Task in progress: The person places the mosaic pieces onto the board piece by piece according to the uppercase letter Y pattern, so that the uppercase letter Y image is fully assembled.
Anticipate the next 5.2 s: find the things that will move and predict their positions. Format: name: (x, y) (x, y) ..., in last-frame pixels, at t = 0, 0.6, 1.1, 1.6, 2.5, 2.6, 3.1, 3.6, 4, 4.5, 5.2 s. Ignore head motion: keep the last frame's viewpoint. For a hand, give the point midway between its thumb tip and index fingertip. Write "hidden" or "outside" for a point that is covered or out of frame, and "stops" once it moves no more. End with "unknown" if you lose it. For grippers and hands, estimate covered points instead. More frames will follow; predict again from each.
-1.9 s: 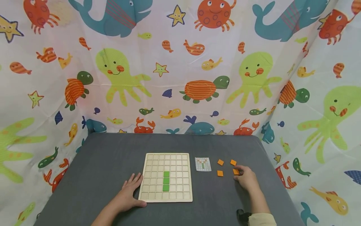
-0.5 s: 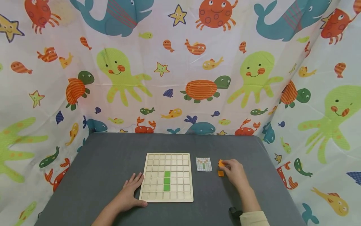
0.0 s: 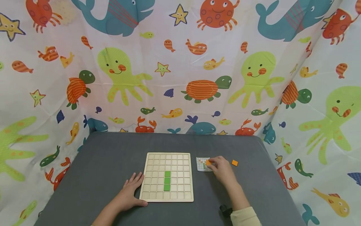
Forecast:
orange square mosaic tile: (208, 163) (195, 162) (187, 162) (179, 161) (165, 160) (163, 160) (158, 160) stops
right hand: (209, 163) (195, 162) (187, 162) (180, 161) (165, 160) (164, 160) (159, 160) (158, 161) (157, 161) (159, 160) (171, 159)

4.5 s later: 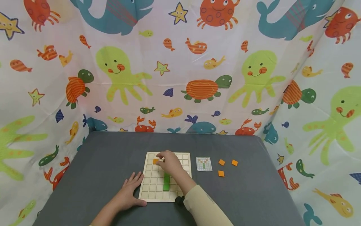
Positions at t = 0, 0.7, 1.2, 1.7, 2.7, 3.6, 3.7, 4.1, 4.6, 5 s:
orange square mosaic tile: (221, 173) (221, 173) (221, 173) (221, 173) (221, 173) (221, 173) (221, 173) (221, 174) (218, 170) (211, 166)
right hand: (158, 159) (171, 159) (179, 160) (187, 159) (211, 162) (222, 171) (222, 172) (222, 174) (220, 169) (212, 166)

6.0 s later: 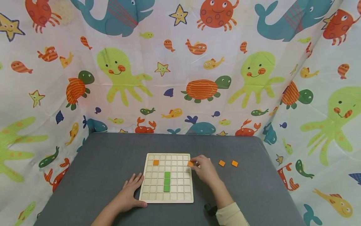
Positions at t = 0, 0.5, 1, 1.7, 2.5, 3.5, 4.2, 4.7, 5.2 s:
orange square mosaic tile: (191, 164) (182, 164) (172, 164) (164, 167) (161, 168) stops
right hand: (192, 164) (183, 164) (173, 164) (165, 166) (163, 168) (173, 162) (185, 161) (193, 160) (202, 160)

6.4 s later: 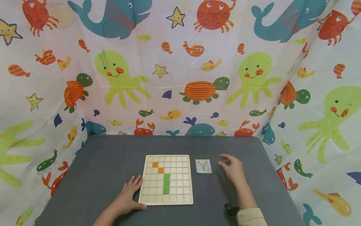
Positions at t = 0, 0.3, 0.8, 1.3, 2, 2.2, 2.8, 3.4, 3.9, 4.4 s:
orange square mosaic tile: (234, 164) (234, 164) (234, 164) (234, 164) (232, 164) (230, 163) (222, 161) (214, 159) (207, 159) (200, 160)
right hand: (220, 158) (226, 158) (233, 160) (234, 163) (233, 165) (231, 163) (223, 161) (215, 159) (209, 159) (201, 160)

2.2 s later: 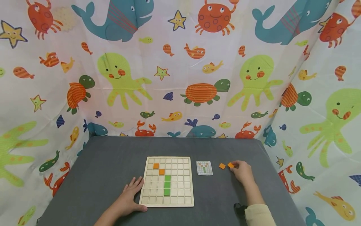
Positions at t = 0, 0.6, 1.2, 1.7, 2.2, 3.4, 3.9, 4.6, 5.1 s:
orange square mosaic tile: (231, 165) (223, 163) (215, 161) (208, 161) (201, 162) (185, 166) (179, 167) (175, 171) (174, 172)
right hand: (232, 165) (224, 163) (216, 161) (209, 161) (202, 162) (186, 165) (180, 167) (177, 171) (175, 171)

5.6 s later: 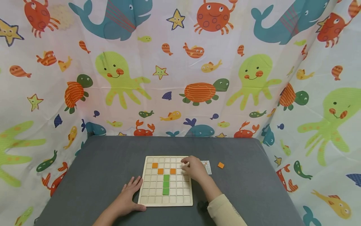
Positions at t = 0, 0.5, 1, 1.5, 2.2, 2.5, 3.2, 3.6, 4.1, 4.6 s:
orange square mosaic tile: (221, 165) (221, 165) (221, 165) (221, 165) (221, 165) (221, 165) (211, 161) (197, 161) (184, 163) hidden
right hand: (183, 164) (194, 161) (201, 159) (211, 159) (221, 161) (222, 164) (213, 162) (199, 161) (186, 162) unknown

